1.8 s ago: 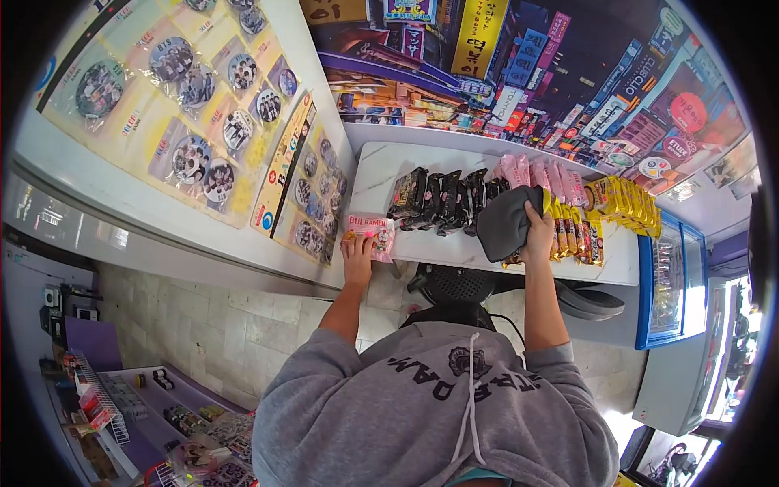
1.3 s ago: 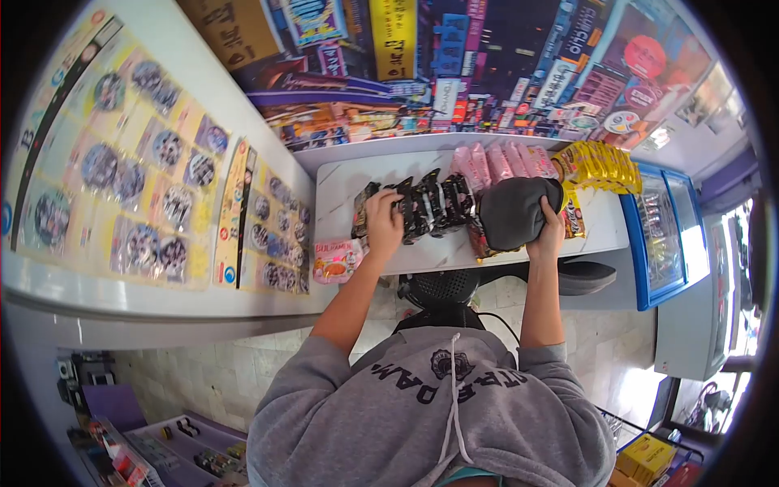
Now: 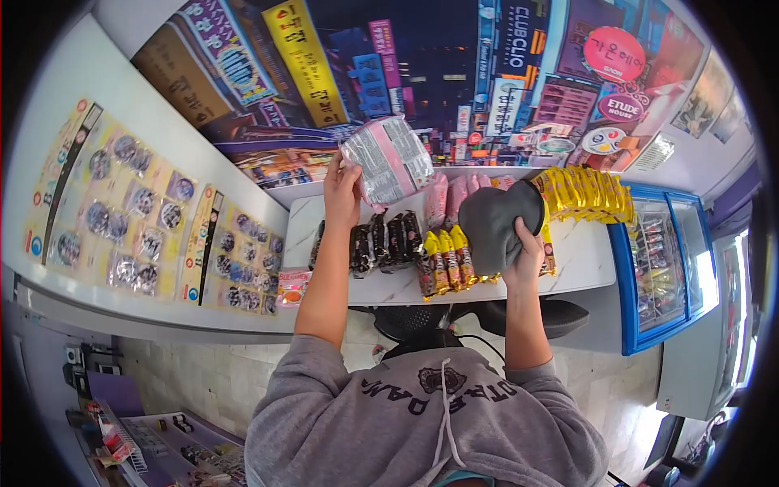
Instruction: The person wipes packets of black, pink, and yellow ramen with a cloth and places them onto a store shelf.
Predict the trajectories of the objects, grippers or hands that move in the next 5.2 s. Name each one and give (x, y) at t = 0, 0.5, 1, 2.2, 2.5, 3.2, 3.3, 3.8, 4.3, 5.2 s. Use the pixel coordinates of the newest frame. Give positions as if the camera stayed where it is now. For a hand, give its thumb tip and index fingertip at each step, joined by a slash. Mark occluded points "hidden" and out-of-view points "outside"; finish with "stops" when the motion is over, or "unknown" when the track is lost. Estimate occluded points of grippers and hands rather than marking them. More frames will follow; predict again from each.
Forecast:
grey and yellow cloth: (497, 224) (382, 231) (314, 256) (243, 254) (283, 247) (370, 295) (371, 296) (327, 301) (291, 291) (348, 297)
pink ramen packet: (387, 159) (304, 222) (243, 264) (245, 287) (251, 292) (288, 289) (288, 289) (271, 281) (270, 296) (293, 288)
left hand: (357, 168)/(350, 149) (270, 240)/(263, 200) (222, 290)/(210, 244) (244, 299)/(240, 274) (243, 303)/(240, 283) (295, 303)/(296, 287) (295, 304)/(296, 286) (267, 290)/(262, 274) (252, 286)/(256, 277) (283, 287)/(284, 284)
right hand: (519, 220)/(515, 204) (380, 244)/(385, 213) (308, 270)/(314, 239) (230, 251)/(246, 230) (276, 227)/(280, 233) (386, 267)/(380, 269) (389, 269)/(383, 271) (329, 273)/(330, 277) (289, 310)/(284, 286) (340, 280)/(347, 271)

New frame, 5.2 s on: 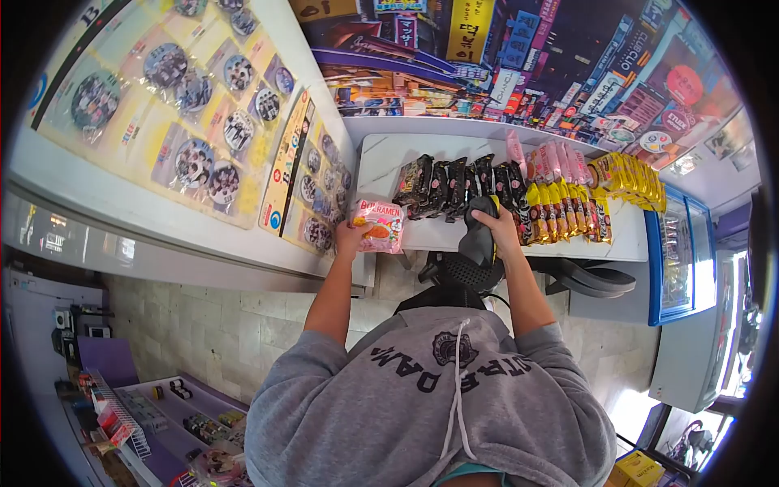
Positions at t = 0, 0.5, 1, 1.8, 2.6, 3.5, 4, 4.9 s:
grey and yellow cloth: (478, 234) (537, 219) (610, 234) (588, 163) (582, 191) (555, 203) (529, 198) (496, 229)
pink ramen packet: (515, 151) (515, 151) (510, 159) (539, 126) (501, 213) (497, 194) (404, 188) (371, 223)
left hand: (371, 224)/(364, 222) (435, 175)/(427, 156) (516, 146)/(492, 138) (528, 122)/(522, 103) (465, 217)/(465, 169) (469, 207)/(457, 159) (386, 218)/(381, 187) (372, 239)/(376, 226)
right hand: (474, 214)/(477, 207) (551, 197)/(546, 193) (626, 222)/(618, 215) (595, 178)/(583, 156) (583, 161)/(565, 139) (568, 175)/(551, 162) (555, 164)/(536, 163) (518, 196)/(504, 193)

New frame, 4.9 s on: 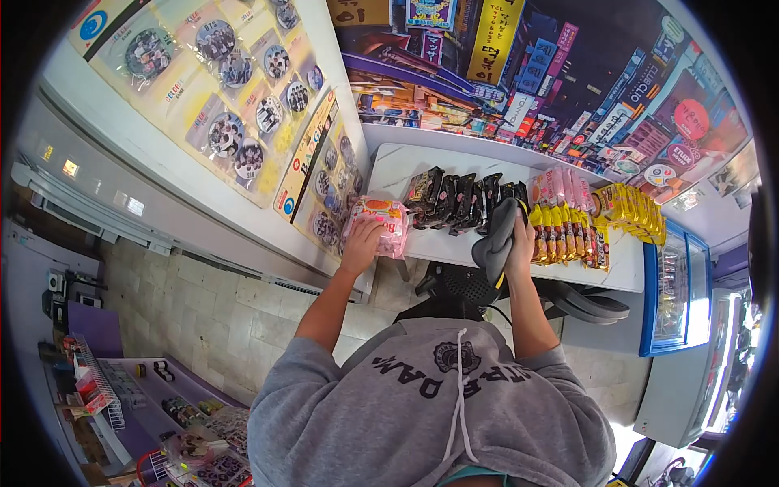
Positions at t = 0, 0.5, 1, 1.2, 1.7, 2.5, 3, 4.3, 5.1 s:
grey and yellow cloth: (497, 239) (471, 261) (436, 262) (469, 269) (484, 276) (413, 269) (410, 264) (416, 265) (415, 237)
pink ramen packet: hidden hidden hidden hidden hidden hidden hidden (322, 220) (362, 202)
pink ramen packet: (379, 224) (417, 233) (388, 201) (384, 219) (385, 221) (380, 223) (372, 223) (381, 202) hidden
left hand: (378, 239)/(383, 227) (392, 231)/(414, 221) (372, 210)/(374, 202) (369, 221)/(368, 217) (372, 218)/(360, 215) (355, 226)/(365, 234) (350, 238)/(363, 243) (355, 228)/(378, 214) (379, 229)/(381, 243)
right hand: (521, 209)/(508, 206) (451, 203)/(434, 211) (412, 237)/(416, 217) (451, 246)/(454, 229) (470, 244)/(469, 241) (390, 229)/(393, 233) (386, 228)/(386, 226) (387, 224)/(410, 224) (404, 186)/(392, 177)

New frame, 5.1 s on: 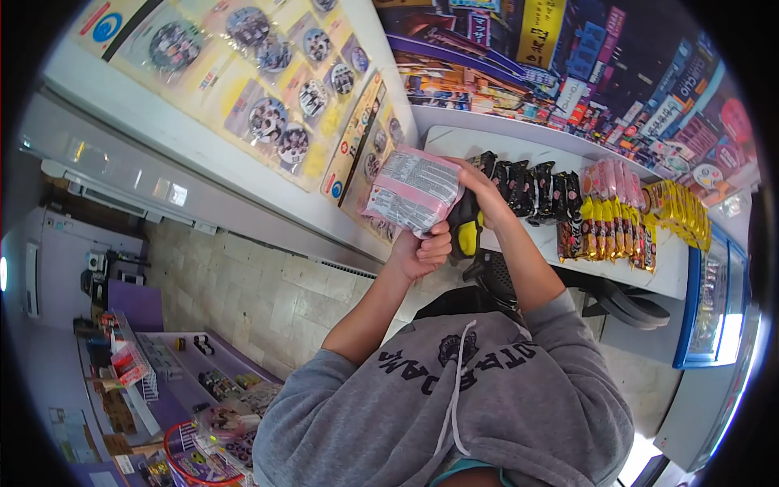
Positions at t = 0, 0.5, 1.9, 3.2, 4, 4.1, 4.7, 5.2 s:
grey and yellow cloth: (466, 226) (484, 229) (467, 235) (691, 270) (619, 145) (620, 141) (598, 159) (489, 193)
pink ramen packet: (413, 190) (427, 185) (427, 201) (415, 196) stops
pink ramen packet: (592, 179) (592, 179) (592, 179) (585, 174) (584, 202) (582, 181) (529, 187) (444, 215)
left hand: (430, 217)/(431, 231) (445, 213)/(431, 233) (405, 199)/(400, 204) (601, 180)/(588, 171) (599, 202)/(598, 175) (589, 205)/(589, 174) (512, 210)/(508, 165) (433, 195)/(442, 181)
right hand: (456, 172)/(443, 163) (456, 171)/(454, 167) (450, 204)/(454, 195) (709, 273)/(703, 252) (629, 168)/(630, 140) (632, 159)/(630, 138) (607, 169)/(597, 154) (472, 192)/(467, 181)

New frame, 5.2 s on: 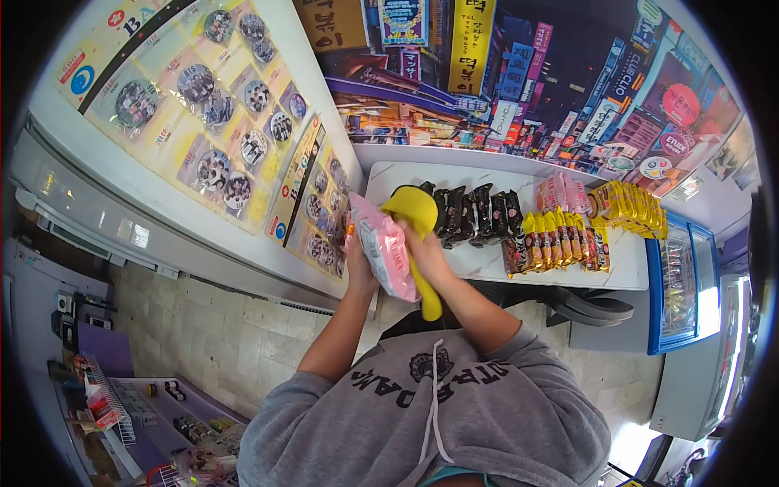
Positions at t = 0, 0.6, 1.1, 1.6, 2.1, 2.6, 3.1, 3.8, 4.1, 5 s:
grey and yellow cloth: (416, 222) (416, 225) (474, 205) (487, 242) (570, 234) (648, 275) (642, 237) (568, 169) (514, 175) (453, 206)
pink ramen packet: (382, 247) (388, 249) (367, 222) (373, 226) (366, 225) stops
pink ramen packet: (549, 194) (549, 194) (549, 194) (549, 194) (549, 194) (549, 188) (524, 168) (508, 185) (474, 175) (411, 174)
left hand: (368, 229)/(376, 215) (355, 231)/(367, 229) (344, 218)/(349, 215) (352, 225)/(342, 213) (495, 203)/(499, 193) (573, 197)/(548, 180) (526, 168)/(523, 164) (513, 194)/(512, 174) (509, 201)/(501, 172) (407, 197)/(406, 186)
right hand: (399, 223)/(396, 213) (396, 212)/(407, 224) (478, 186)/(478, 187) (488, 229)/(482, 209) (571, 250)/(585, 222) (657, 280)/(658, 274) (658, 238)/(661, 227) (570, 184)/(586, 155) (527, 197)/(533, 162) (453, 218)/(454, 181)

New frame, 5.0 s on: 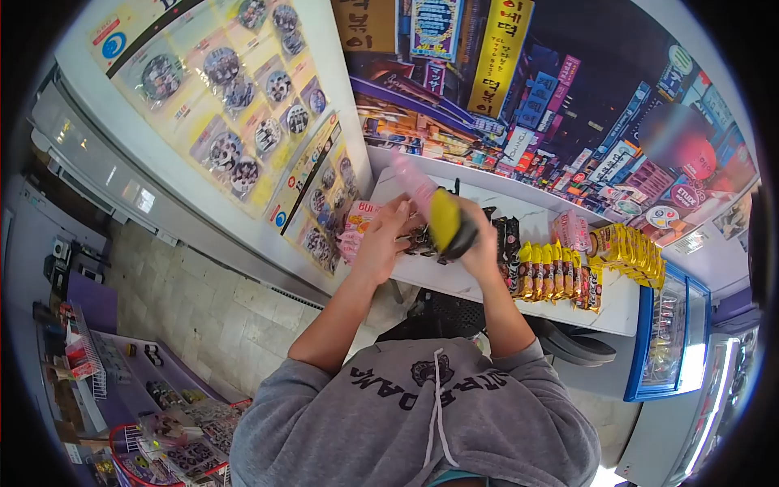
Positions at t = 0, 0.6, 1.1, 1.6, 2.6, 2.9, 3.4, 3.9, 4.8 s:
grey and yellow cloth: (449, 224) (440, 215) (544, 264) (588, 273) (626, 285) (629, 295) (575, 204) (515, 215) (428, 206)
pink ramen packet: (415, 186) (411, 231) (461, 289) (463, 290) hidden hidden (484, 287) stops
pink ramen packet: (565, 230) (565, 230) (565, 230) (565, 230) (564, 231) (539, 229) (561, 185) (493, 181) (471, 192)
left hand: (405, 208)/(407, 197) (411, 235)/(409, 224) (450, 278)/(455, 281) (463, 285)/(451, 285) (586, 236)/(582, 216) (564, 231)/(550, 221) (572, 210)/(568, 199) (497, 198)/(497, 185) (427, 217)/(425, 193)
right hand: (447, 236)/(454, 200) (437, 236)/(463, 214) (556, 255)/(552, 251) (591, 267)/(587, 262) (633, 280)/(627, 277) (634, 297)/(628, 293) (583, 219)/(593, 198) (515, 243)/(527, 206) (418, 236)/(440, 196)

